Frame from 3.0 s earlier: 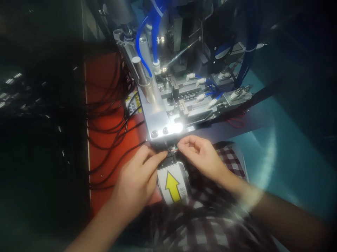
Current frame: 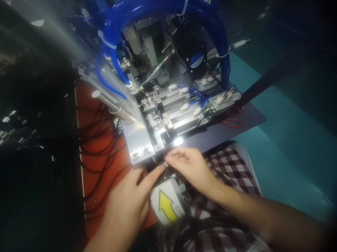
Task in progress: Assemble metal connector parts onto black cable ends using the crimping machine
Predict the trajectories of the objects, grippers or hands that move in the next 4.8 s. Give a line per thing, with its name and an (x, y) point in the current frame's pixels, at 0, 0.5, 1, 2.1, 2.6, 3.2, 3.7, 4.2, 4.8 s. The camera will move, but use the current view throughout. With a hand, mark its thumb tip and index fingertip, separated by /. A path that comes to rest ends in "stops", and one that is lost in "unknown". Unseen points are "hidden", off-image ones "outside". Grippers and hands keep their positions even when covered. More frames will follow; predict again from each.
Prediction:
right hand: (164, 158)/(166, 162) (167, 160)/(167, 163) (172, 155)/(172, 161) (172, 156)/(176, 165) (170, 164)/(173, 167) (170, 165)/(173, 167) (169, 164)/(173, 167) stops

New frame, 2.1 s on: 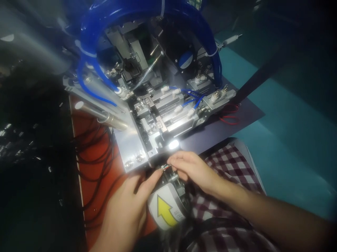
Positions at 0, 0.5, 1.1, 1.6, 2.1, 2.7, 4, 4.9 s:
black cable with stripped end: (163, 169) (163, 168) (163, 168) (163, 168) (163, 169) (162, 168) (149, 180) (156, 177)
left hand: (141, 190)/(158, 171) (140, 189)/(158, 170) (140, 189)/(160, 169) (141, 190)/(160, 169) (141, 190)/(159, 169) (140, 189)/(159, 169) (135, 193)/(145, 183) (134, 196)/(152, 179)
right hand: (169, 160)/(173, 169) (166, 169)/(170, 171) (167, 169)/(170, 171) (166, 168)/(170, 171) (166, 168)/(170, 170) (164, 167)/(168, 170) (181, 176)/(169, 167) (164, 167)/(169, 173)

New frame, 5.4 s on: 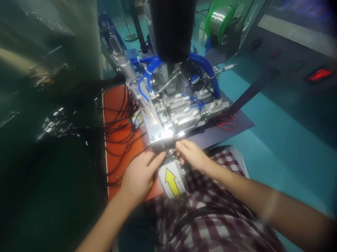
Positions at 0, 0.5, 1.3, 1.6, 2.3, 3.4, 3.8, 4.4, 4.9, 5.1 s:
black cable with stripped end: (167, 153) (171, 152) (169, 153) (168, 153) (154, 161) stops
left hand: (151, 164)/(163, 154) (152, 163)/(170, 153) (155, 163)/(167, 154) (153, 163)/(167, 154) (138, 168)/(150, 163) stops
right hand: (175, 143)/(178, 153) (173, 148)/(178, 154) (172, 147)/(180, 156) (171, 150)/(177, 155) (183, 150)/(180, 149) (175, 145)/(176, 153) (179, 150)/(174, 149) (180, 156)/(169, 153) (171, 148)/(177, 154) (174, 149)/(174, 152)

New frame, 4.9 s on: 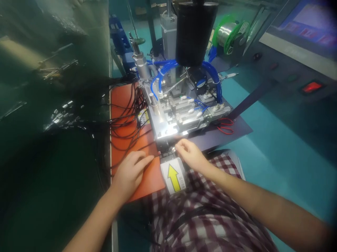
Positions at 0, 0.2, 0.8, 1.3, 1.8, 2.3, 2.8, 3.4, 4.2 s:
black cable with stripped end: (157, 156) (157, 158) (157, 157) (158, 158) (158, 156) (173, 150) (175, 149) (151, 160) (150, 159)
left hand: (143, 163)/(152, 158) (143, 163)/(152, 158) (144, 163)/(153, 158) (145, 164)/(154, 159) (144, 164)/(155, 158) (164, 159)/(171, 151) (166, 156)/(173, 151) (136, 170)/(142, 164) (134, 165)/(143, 163)
right hand: (175, 146)/(180, 152) (177, 146)/(178, 150) (187, 168)/(180, 164) (185, 162)/(175, 149) (180, 151)/(179, 155) (176, 147)/(179, 151) stops

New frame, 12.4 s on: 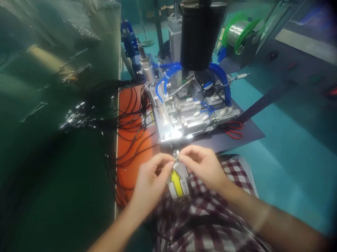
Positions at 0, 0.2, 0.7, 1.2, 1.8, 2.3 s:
black cable with stripped end: (173, 160) (172, 161) (171, 164) (174, 171) (171, 166) (169, 167)
left hand: (174, 163)/(175, 164) (173, 164)/(175, 165) (176, 167)/(170, 161) (180, 175)/(176, 179) (174, 166)/(172, 171) (170, 163)/(168, 167)
right hand: (178, 158)/(180, 160) (177, 159)/(180, 163) (177, 159)/(178, 163) (179, 168)/(176, 174) (174, 164)/(176, 166) (175, 166)/(175, 175)

